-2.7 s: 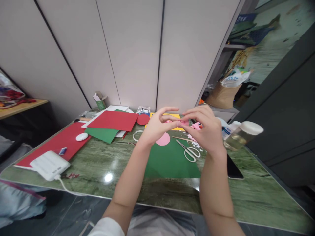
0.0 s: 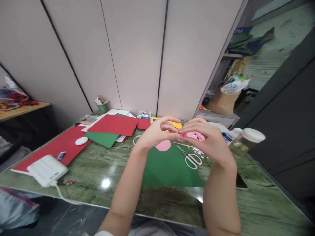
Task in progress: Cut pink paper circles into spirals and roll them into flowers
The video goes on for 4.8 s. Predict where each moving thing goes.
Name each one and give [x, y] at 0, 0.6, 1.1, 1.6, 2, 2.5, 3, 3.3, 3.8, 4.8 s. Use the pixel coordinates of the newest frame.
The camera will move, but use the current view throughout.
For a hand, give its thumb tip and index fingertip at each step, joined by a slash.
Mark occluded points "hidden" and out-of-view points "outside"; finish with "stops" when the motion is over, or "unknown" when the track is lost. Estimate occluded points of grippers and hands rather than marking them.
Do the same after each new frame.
small pink paper flower: [181, 135] [179, 130] [178, 129] [180, 127] [181, 136] [184, 129] [185, 135] [182, 142] [187, 127] [183, 132]
left hand: [183, 137]/[181, 124] [181, 133]/[178, 119] [180, 131]/[176, 118] [181, 130]/[177, 117] [180, 138]/[181, 124] [184, 129]/[182, 120] [184, 138]/[184, 123] [182, 145]/[186, 130] [186, 129]/[184, 119] [182, 131]/[181, 120]
right hand: [181, 138]/[179, 134] [180, 132]/[180, 126] [179, 130]/[180, 129] [180, 132]/[180, 125] [180, 138]/[176, 133] [183, 131]/[181, 127] [184, 138]/[182, 133] [182, 145]/[177, 141] [186, 130]/[186, 126] [183, 133]/[183, 130]

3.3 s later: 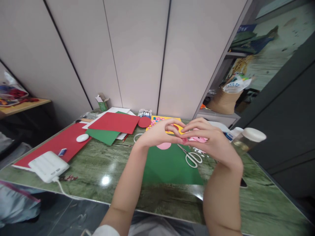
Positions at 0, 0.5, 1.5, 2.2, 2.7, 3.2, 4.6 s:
small pink paper flower: [185, 140] [190, 125] [186, 130] [181, 138] [184, 130] [184, 132] [182, 124]
left hand: [185, 143]/[189, 128] [189, 127]/[186, 117] [184, 128]/[183, 118] [181, 140]/[184, 125] [183, 129]/[182, 119] [184, 134]/[183, 121] [185, 126]/[180, 115]
right hand: [184, 143]/[179, 139] [189, 127]/[188, 124] [185, 131]/[185, 128] [184, 141]/[180, 137] [186, 132]/[183, 130] [186, 135]/[184, 131] [185, 127]/[183, 126]

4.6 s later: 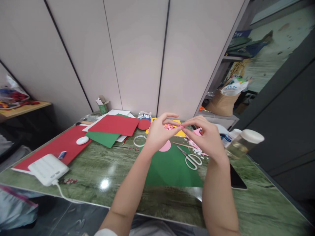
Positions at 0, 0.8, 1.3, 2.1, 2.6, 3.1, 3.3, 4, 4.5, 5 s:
small pink paper flower: [181, 127] [184, 123] [181, 120] [185, 126] [189, 123] [193, 124] [193, 124] [191, 126] [192, 123] [191, 123]
left hand: [184, 128]/[178, 118] [184, 125]/[179, 121] [180, 123]/[174, 116] [186, 127]/[185, 117] [186, 130]/[192, 124] [188, 129]/[190, 127] [187, 128]/[195, 124] [191, 131]/[195, 126] [192, 129]/[192, 124] [191, 128]/[191, 124]
right hand: [184, 129]/[182, 128] [185, 124]/[186, 123] [188, 121]/[185, 118] [187, 129]/[186, 125] [193, 129]/[193, 125] [194, 129]/[195, 125] [194, 129]/[194, 125] [195, 131]/[194, 128] [192, 128]/[193, 126] [191, 127]/[192, 125]

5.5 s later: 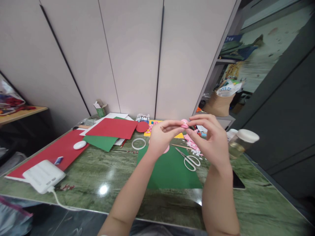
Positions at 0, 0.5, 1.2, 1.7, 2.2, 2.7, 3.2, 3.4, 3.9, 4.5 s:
small pink paper flower: [185, 124] [183, 124] [181, 130] [179, 131] [179, 131] [179, 131] [179, 131] [179, 132] [177, 134] [178, 137]
left hand: [186, 128]/[185, 125] [184, 128]/[184, 124] [181, 133]/[180, 130] [181, 134]/[178, 130] [180, 133]/[178, 131] [180, 133]/[178, 130] [180, 133]/[178, 131] [181, 134]/[180, 132] [179, 136]/[178, 133] [179, 139]/[178, 135]
right hand: [186, 129]/[187, 126] [185, 129]/[186, 126] [185, 131]/[186, 125] [183, 134]/[183, 131] [185, 132]/[183, 128] [183, 132]/[183, 129] [184, 131]/[182, 129] [185, 132]/[183, 130] [184, 136]/[180, 132] [184, 137]/[180, 136]

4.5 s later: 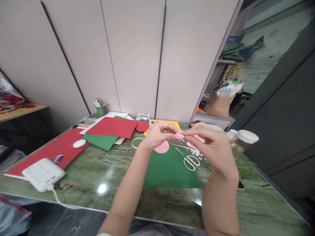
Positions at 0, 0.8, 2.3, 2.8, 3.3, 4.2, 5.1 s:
left hand: [181, 139]/[180, 134] [177, 143]/[177, 139] [177, 139]/[175, 135] [176, 140]/[175, 136] [176, 142]/[176, 137] stops
right hand: [186, 137]/[182, 136] [182, 139]/[179, 138] [182, 137]/[177, 134] [182, 138]/[177, 136] [183, 138]/[179, 140] [183, 142]/[179, 142] [182, 142]/[177, 141]

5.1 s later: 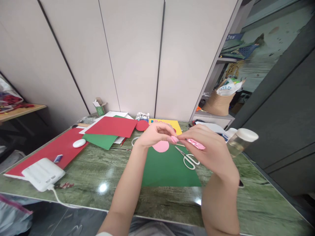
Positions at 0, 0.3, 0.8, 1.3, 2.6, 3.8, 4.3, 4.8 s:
small pink paper flower: [174, 140] [174, 140] [176, 145] [179, 142] [191, 132] [185, 120] [182, 124] [178, 124]
left hand: [176, 142]/[174, 137] [176, 142]/[175, 137] [177, 148]/[177, 144] [178, 145]/[180, 141] [188, 138]/[196, 134] [181, 127]/[185, 121] [179, 122]/[178, 118] [175, 119]/[176, 121]
right hand: [181, 141]/[177, 140] [182, 142]/[177, 141] [182, 142]/[181, 145] [201, 130]/[200, 131] [194, 136]/[197, 132] [189, 127]/[189, 122] [186, 128]/[185, 128] [183, 128]/[183, 130]

